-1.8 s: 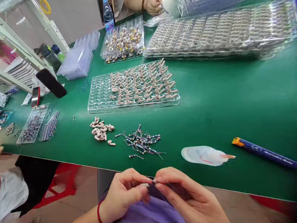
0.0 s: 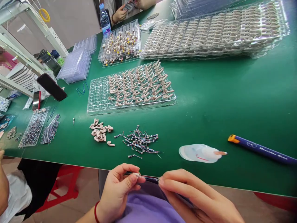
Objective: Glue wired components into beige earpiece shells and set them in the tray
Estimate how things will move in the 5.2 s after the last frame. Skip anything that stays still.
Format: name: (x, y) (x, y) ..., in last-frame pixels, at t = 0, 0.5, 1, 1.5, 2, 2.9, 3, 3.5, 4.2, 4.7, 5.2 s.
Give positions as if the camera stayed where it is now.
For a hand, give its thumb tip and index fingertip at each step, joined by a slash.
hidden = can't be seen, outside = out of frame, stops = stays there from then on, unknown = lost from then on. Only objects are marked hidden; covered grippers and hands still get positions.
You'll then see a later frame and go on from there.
translucent glue squeeze bottle: (201, 153) (201, 153) (201, 153) (201, 153) (201, 153) (201, 153) (201, 153) (201, 153) (201, 153) (201, 153) (191, 164)
beige earpiece shell: (137, 176) (139, 177) (144, 181) (146, 184) (148, 186) (150, 189) (149, 189) (152, 190) (153, 192) (150, 186) (136, 164)
small wired component: (154, 178) (153, 180) (153, 182) (153, 183) (154, 185) (153, 190) (153, 189) (155, 188) hidden hidden hidden
left hand: (141, 176)/(137, 171) (141, 177)/(139, 174) (146, 183)/(144, 179) (151, 187)/(149, 186) (153, 187)/(152, 190) (155, 189)/(152, 192) (154, 188)/(152, 191) (156, 190)/(153, 191) (158, 195)/(154, 194) (148, 187)/(150, 184) (132, 166)/(137, 166)

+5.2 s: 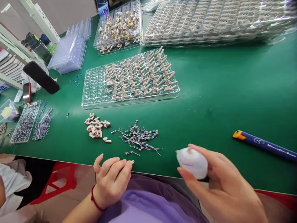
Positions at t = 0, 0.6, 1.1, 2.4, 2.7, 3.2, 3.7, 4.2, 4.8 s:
translucent glue squeeze bottle: (193, 163) (171, 186) (170, 186) (191, 155) (194, 151) stops
beige earpiece shell: (132, 162) (132, 162) (132, 162) (132, 172) (135, 181) (136, 179) (137, 179) stops
left hand: (128, 164)/(133, 164) (128, 165)/(134, 164) (128, 165)/(133, 164) (128, 175)/(132, 169) (137, 183)/(138, 185) (139, 178)/(140, 184) (139, 178)/(140, 184) (140, 177)/(140, 184) (141, 175)/(142, 182)
right hand: (179, 166)/(182, 147) (169, 188)/(162, 173) (168, 187)/(163, 174) unknown

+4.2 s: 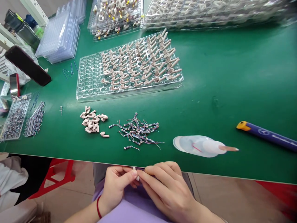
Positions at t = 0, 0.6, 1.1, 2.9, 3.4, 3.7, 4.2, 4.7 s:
beige earpiece shell: (135, 173) (137, 173) (139, 176) (88, 81) (88, 86) (89, 88) (89, 87) (94, 88)
left hand: (139, 172)/(138, 179) (140, 171)/(140, 176) (136, 178)/(139, 174) (88, 81)/(88, 81) (87, 88)/(88, 87) (88, 88)/(89, 87) (89, 88)/(90, 87) (93, 89)/(95, 88)
right hand: (145, 175)/(139, 176) (147, 174)/(140, 176) (152, 180)/(145, 179) unknown

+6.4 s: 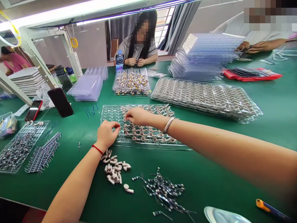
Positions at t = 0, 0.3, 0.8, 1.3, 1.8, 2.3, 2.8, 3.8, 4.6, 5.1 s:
beige earpiece shell: (120, 126) (120, 127) (125, 130) hidden hidden hidden hidden hidden hidden hidden
beige earpiece shell: hidden hidden hidden hidden hidden hidden hidden (138, 180) outside outside
small wired component: (159, 213) (159, 213) (159, 213) (159, 213) (159, 213) (159, 213) (159, 213) hidden outside outside
left hand: (119, 128)/(121, 128) (118, 127)/(121, 128) (125, 131)/(125, 131) (120, 128)/(121, 130) (118, 128)/(119, 130) (119, 129)/(121, 131) (129, 171)/(129, 170) (140, 187)/(143, 183) outside outside
right hand: (125, 122)/(124, 119) (124, 123)/(123, 119) (125, 130)/(123, 126) (124, 131)/(121, 128) (125, 132)/(122, 128) (131, 126)/(129, 128) outside outside outside outside

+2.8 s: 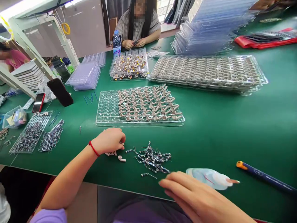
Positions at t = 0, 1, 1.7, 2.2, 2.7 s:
beige earpiece shell: hidden (126, 150) (149, 188) (167, 203) (162, 202)
small wired component: (147, 175) hidden (167, 197) (168, 202) (163, 201)
left hand: (122, 146)/(123, 145) (129, 154)/(130, 152) (151, 191)/(147, 186) (173, 208)/(168, 200) (163, 206)/(163, 202)
right hand: (171, 184)/(158, 188) (161, 180)/(146, 179) (181, 201)/(180, 203) (178, 204)/(170, 205) (172, 206)/(171, 212)

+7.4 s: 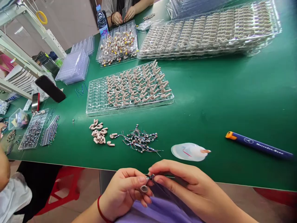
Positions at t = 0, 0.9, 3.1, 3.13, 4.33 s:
translucent glue squeeze bottle: (190, 152) (190, 152) (190, 162) (188, 166) (170, 183)
beige earpiece shell: (145, 186) (146, 189) (135, 163) stops
left hand: (146, 177)/(148, 184) (148, 180)/(147, 185) (131, 163)/(136, 164) (131, 163)/(136, 164) (133, 163)/(136, 167)
right hand: (155, 174)/(149, 175) (153, 177)/(147, 180) (180, 169)/(181, 151) (179, 173)/(179, 154) (173, 189)/(165, 174)

